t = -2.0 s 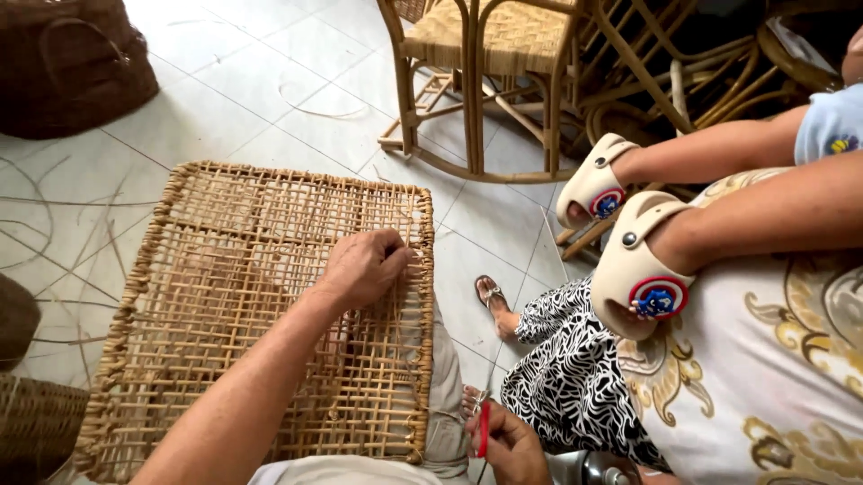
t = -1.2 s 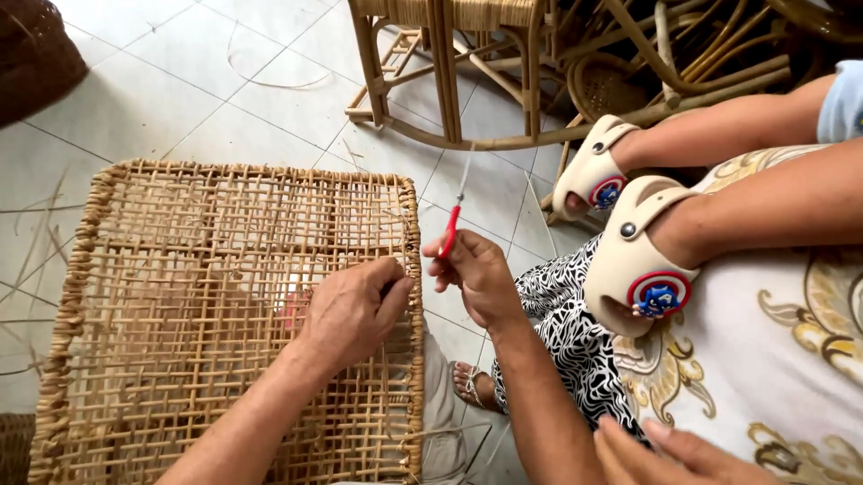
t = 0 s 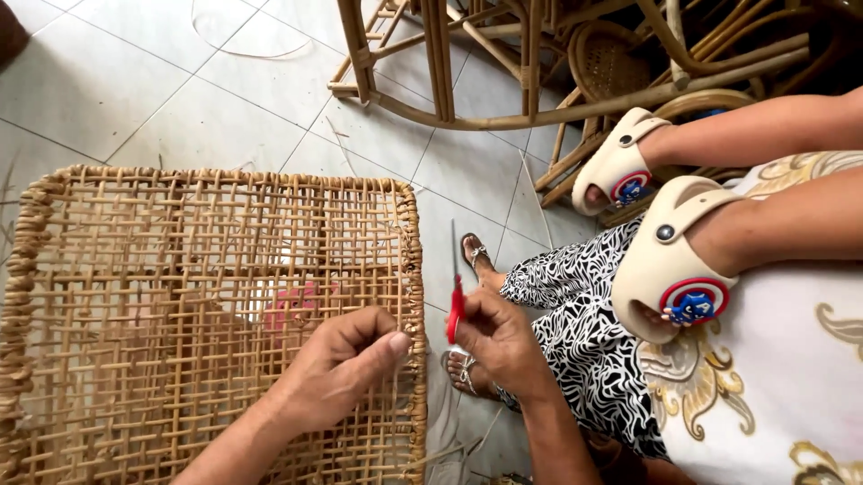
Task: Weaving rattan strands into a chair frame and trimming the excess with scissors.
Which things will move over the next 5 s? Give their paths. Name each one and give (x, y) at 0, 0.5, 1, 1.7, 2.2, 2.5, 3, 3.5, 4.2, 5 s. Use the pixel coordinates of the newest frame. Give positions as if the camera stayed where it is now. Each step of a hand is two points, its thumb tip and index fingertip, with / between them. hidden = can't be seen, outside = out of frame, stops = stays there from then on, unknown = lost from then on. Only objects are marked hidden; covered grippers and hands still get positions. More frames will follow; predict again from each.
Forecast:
woven rattan panel: (218, 334) (221, 324) (228, 339) (229, 343) (231, 339) (228, 326) (232, 318) (230, 293) (228, 310) (216, 336)
red-handled scissors: (457, 290) (421, 276) (423, 277) (434, 279) (419, 263) (434, 268) (435, 293) (431, 285) (431, 278) (429, 272)
thin rattan strand: (399, 330) (382, 312) (384, 315) (393, 313) (400, 325) (411, 327) (406, 318) (403, 305) (410, 322) (415, 334)
left hand: (403, 339)/(392, 363) (376, 322)/(385, 338) (378, 320)/(391, 345) (385, 315)/(397, 338) (396, 327)/(403, 351) (406, 340)/(415, 359) (404, 326)/(415, 348) (399, 324)/(408, 345) (410, 339)/(415, 360) (420, 358)/(425, 383)
right hand: (442, 330)/(449, 330) (428, 315)/(447, 308) (428, 315)/(447, 316) (433, 317)/(452, 317) (417, 303)/(449, 303) (435, 298)/(443, 310) (431, 324)/(449, 329) (428, 326)/(452, 326) (421, 317)/(447, 317) (426, 312)/(455, 321)

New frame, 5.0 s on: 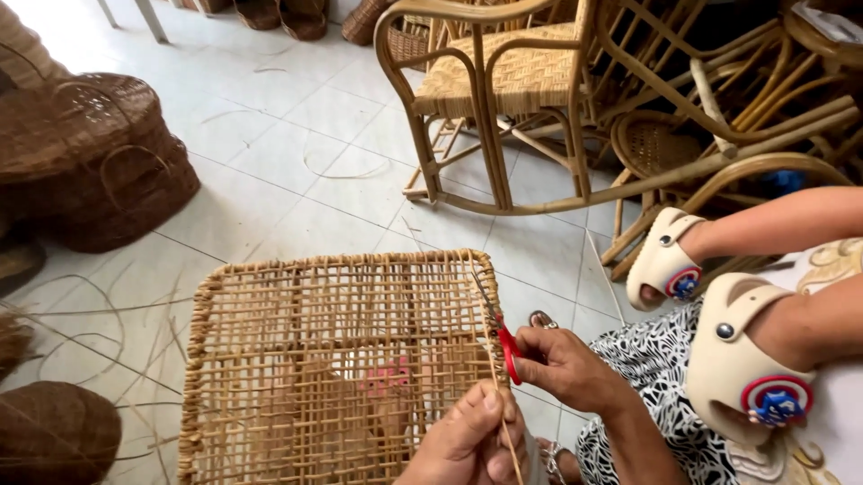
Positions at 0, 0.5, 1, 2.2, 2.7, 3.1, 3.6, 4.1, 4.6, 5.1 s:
red-handled scissors: (502, 330) (508, 337) (511, 346) (510, 347) (506, 344) (510, 351) (504, 339) stops
right hand: (503, 366)/(530, 375) (515, 365)/(533, 382) (520, 368)/(508, 388) (516, 384)/(543, 388) (508, 382)/(522, 387) (511, 385)/(532, 390) (507, 374)/(534, 378) (505, 367)/(530, 373) (503, 369)/(531, 376) (514, 369)/(520, 384)

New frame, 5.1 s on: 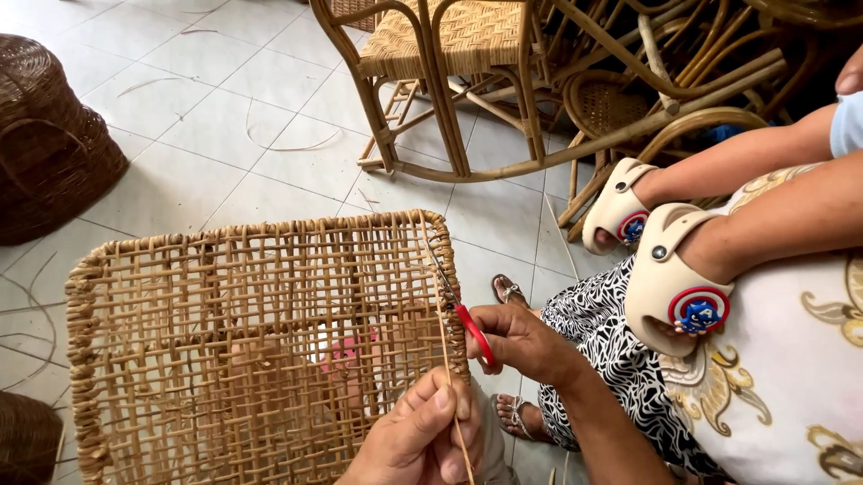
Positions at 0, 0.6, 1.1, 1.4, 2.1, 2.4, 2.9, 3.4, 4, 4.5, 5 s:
woven rattan panel: (266, 357) (264, 358) (265, 358) (262, 356) (262, 378) (262, 386) (254, 384) (253, 389) (322, 384) (316, 381) (304, 376)
red-handled scissors: (458, 309) (454, 304) (457, 311) (460, 309) (476, 316) (468, 303) (458, 290) (467, 305) (522, 373) (511, 386) (508, 376)
thin rattan strand: (446, 358) (450, 362) (451, 364) (450, 362) (434, 364) (431, 352) (426, 346) (413, 309) (478, 349) (476, 344) (467, 341)
left hand: (450, 390)/(458, 414) (455, 391)/(459, 415) (457, 395)/(464, 419) (455, 394)/(460, 418) (440, 391)/(418, 420) (439, 395)/(420, 409) (443, 407)/(429, 403) (402, 353)/(406, 374) (462, 388)/(456, 418) (492, 405)/(476, 417) (485, 420)/(474, 421)
right hand: (469, 343)/(477, 357) (456, 344)/(491, 345) (458, 348)/(491, 349) (465, 341)/(485, 357) (500, 358)/(520, 338) (490, 341)/(520, 316) (481, 319)/(512, 305) (492, 347)/(536, 347) (527, 418)/(532, 410) (531, 434)/(550, 418) (519, 421)/(548, 419)

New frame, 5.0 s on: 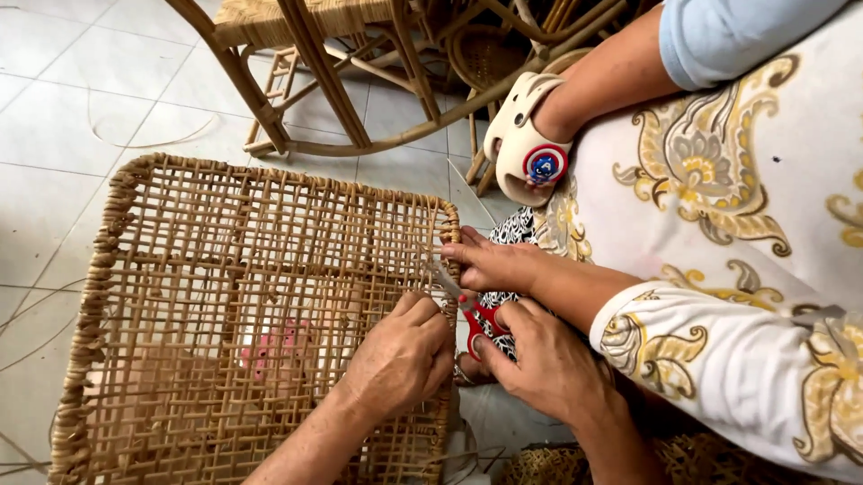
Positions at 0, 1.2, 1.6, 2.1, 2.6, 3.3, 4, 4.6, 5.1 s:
woven rattan panel: (263, 330) (292, 329) (289, 318) (280, 320) (284, 305) (277, 321) (282, 328) (290, 318) (287, 317)
red-handled scissors: (467, 304) (485, 272) (481, 271) (477, 279) (470, 280) (476, 277) (481, 270) (469, 263) (463, 263)
thin rattan strand: (426, 276) hidden hidden (455, 239) hidden hidden (446, 228) stops
left hand: (450, 345)/(440, 348) (443, 300)/(430, 293) (452, 257)/(441, 249) (444, 243)/(442, 235) (440, 245)/(439, 237) (463, 260)/(444, 241) (454, 236)/(453, 231) (445, 245)/(444, 243) (443, 246)/(445, 244)
right hand: (479, 342)/(504, 337) (488, 298)/(464, 306) (482, 293)/(464, 308) (477, 314)/(463, 323) (474, 317)/(455, 324) (471, 310)/(450, 319) (493, 309)/(506, 308) (476, 298)/(499, 306) (464, 298)/(496, 307)

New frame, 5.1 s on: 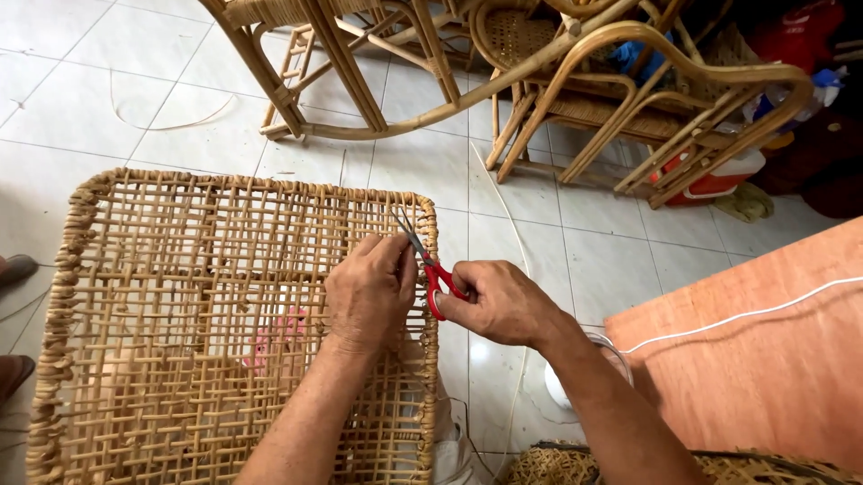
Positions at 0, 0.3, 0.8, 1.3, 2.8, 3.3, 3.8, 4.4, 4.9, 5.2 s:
woven rattan panel: (243, 334) (245, 331) (243, 334) (238, 337) (235, 338) (236, 339) (237, 337) (229, 349) (153, 443) outside
red-handled scissors: (430, 265) (433, 266) (429, 261) (456, 261) hidden hidden hidden hidden hidden hidden
left hand: (408, 249)/(411, 247) (406, 248)/(406, 248) (406, 250)/(408, 252) (408, 251)/(406, 250) (405, 260)/(404, 243) (405, 258)/(404, 240) (402, 258)/(404, 240) (412, 278)/(421, 263) (412, 382)/(417, 312) (410, 445)/(410, 375)
right hand: (432, 303)/(469, 310) (442, 303)/(468, 307) (442, 299)/(470, 301) (456, 288)/(461, 303) unknown

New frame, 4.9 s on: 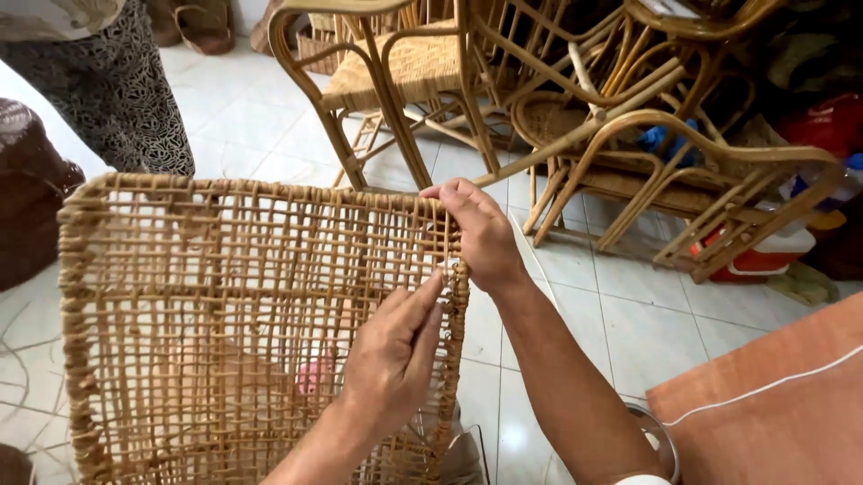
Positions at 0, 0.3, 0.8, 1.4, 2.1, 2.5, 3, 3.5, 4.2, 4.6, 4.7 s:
woven rattan panel: (263, 337) (235, 365) (270, 357) (259, 363) (259, 363) (264, 356) (266, 359) (263, 362) (261, 367) stops
left hand: (436, 315)/(441, 273) (432, 357)/(435, 299) (424, 426)/(445, 402) (404, 222)/(403, 196) (441, 224)/(443, 211) (441, 260)/(439, 206) (437, 284)/(437, 210) (440, 296)/(435, 204) (435, 302)/(430, 256) (459, 326)/(436, 340) (461, 331)/(429, 353)
right hand: (443, 191)/(424, 204) (437, 210)/(415, 215) (433, 192)/(413, 200) (434, 203)/(410, 206) (448, 205)/(425, 201) (450, 208)/(414, 200) (449, 208)/(412, 202) (447, 207)/(411, 199) (444, 204)/(406, 206) (441, 215)/(396, 206) (444, 202)/(398, 208)

